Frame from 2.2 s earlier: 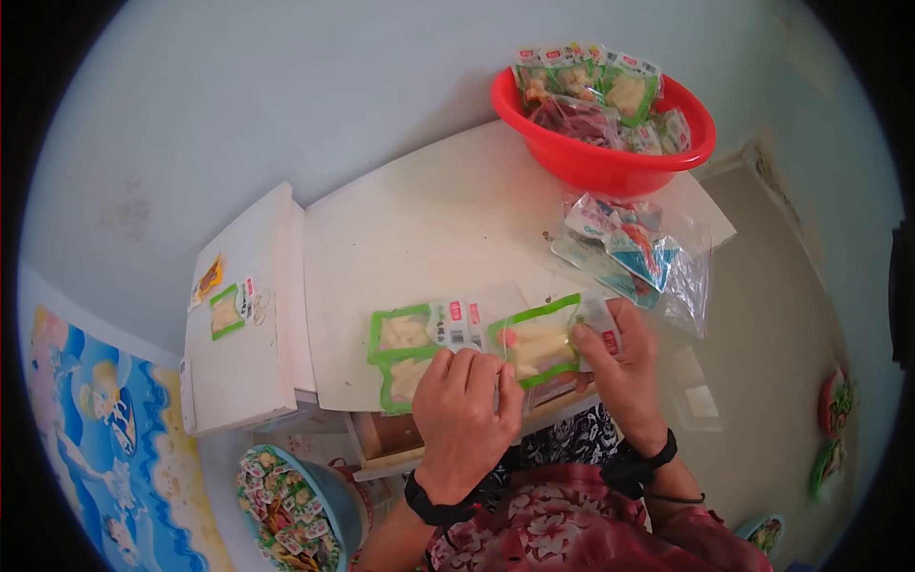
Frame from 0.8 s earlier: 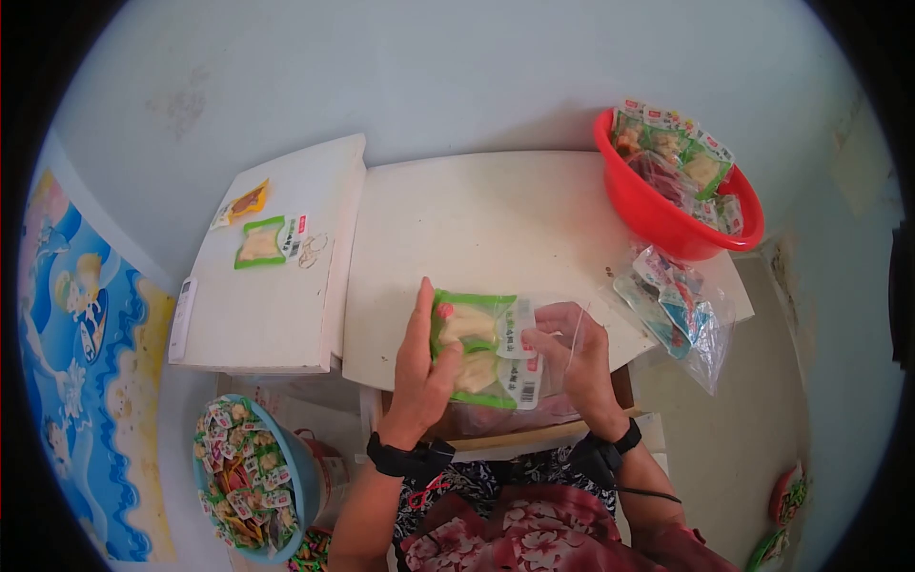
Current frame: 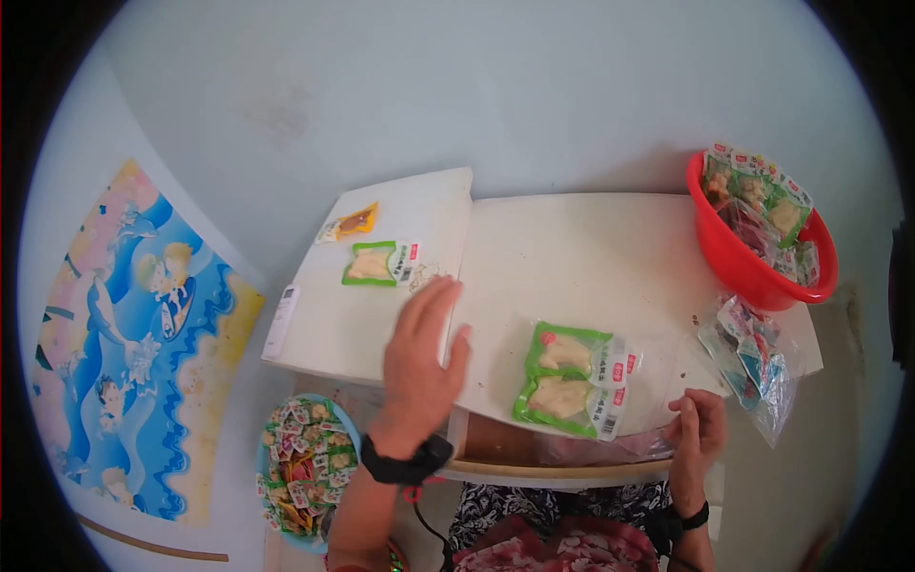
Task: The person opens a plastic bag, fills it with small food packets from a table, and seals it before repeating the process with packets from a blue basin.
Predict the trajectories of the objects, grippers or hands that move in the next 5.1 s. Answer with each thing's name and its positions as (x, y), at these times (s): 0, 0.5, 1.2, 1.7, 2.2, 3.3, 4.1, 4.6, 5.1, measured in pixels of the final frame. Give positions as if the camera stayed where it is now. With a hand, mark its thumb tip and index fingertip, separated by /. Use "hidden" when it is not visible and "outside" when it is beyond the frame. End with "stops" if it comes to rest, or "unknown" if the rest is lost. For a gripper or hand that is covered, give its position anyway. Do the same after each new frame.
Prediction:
green food packet with red dot: (580, 355) (580, 355) (580, 355) (580, 355) (580, 355) (579, 358) (576, 358) (560, 343) (543, 345)
green and white food packet: (380, 263) (386, 262) (368, 274) (612, 489) (710, 420) (597, 410) (567, 409) (582, 410) (571, 406)
left hand: (460, 331)/(456, 284) (360, 280)/(374, 230) (361, 302)/(364, 249) (577, 496)/(647, 440) (602, 442)/(604, 408) (658, 427)/(665, 416) (649, 433)/(660, 419) (599, 381)/(607, 358) (619, 356)/(633, 322)
right hand: (688, 401)/(689, 394) (690, 449)/(691, 444) (691, 448)/(693, 440) (622, 487)/(622, 465) (738, 429)/(734, 424) (638, 406)/(629, 395) (622, 419)/(622, 412) (660, 399)/(653, 394) (619, 452)/(662, 401)

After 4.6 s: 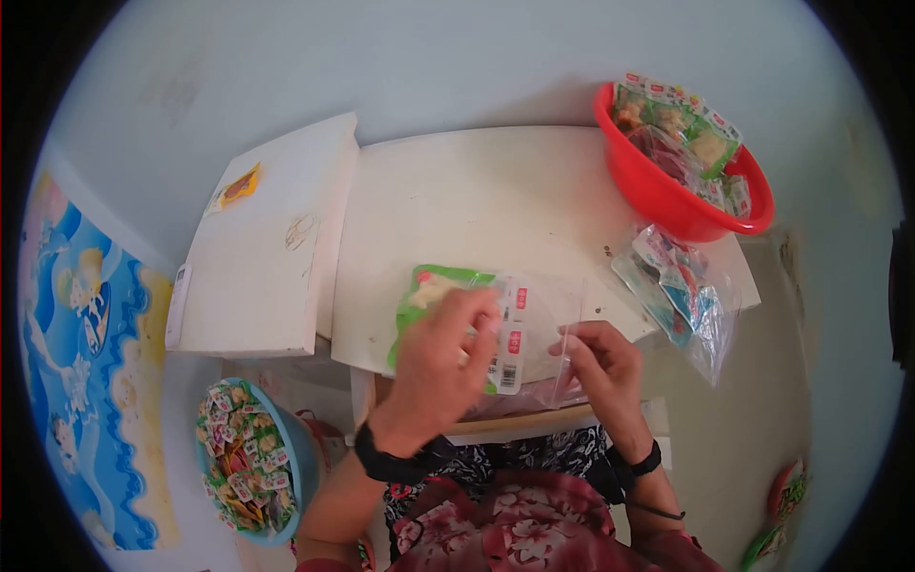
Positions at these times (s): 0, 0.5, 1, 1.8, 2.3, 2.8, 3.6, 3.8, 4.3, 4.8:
clear zip bag with food packets: (497, 332) (488, 330) (458, 285) (446, 271) (460, 276) (464, 275) (458, 280) (459, 286) (460, 312) (457, 302)
green food packet with red dot: (455, 286) (433, 290) (406, 294) hidden hidden hidden hidden hidden hidden hidden
green and white food packet: (483, 357) (473, 354) (497, 327) (485, 295) (501, 294) (503, 303) (504, 316) (501, 322) (495, 322) (487, 306)
left hand: (489, 324)/(494, 296) (517, 293)/(532, 255) (396, 228)/(400, 220) (444, 312)/(438, 274) (442, 305)/(432, 272) (462, 296)/(453, 270) (431, 297)/(433, 275) (414, 281)/(411, 252) (396, 294)/(413, 286) (432, 335)/(418, 295)
right hand: (571, 339)/(563, 334) (533, 402)/(576, 341) (596, 286)/(618, 224) (532, 236)/(534, 198) (549, 250)/(540, 226) (521, 305)/(525, 255) (536, 272)/(528, 276) (530, 257)/(543, 276) (539, 285)/(519, 283) (554, 305)/(526, 283)

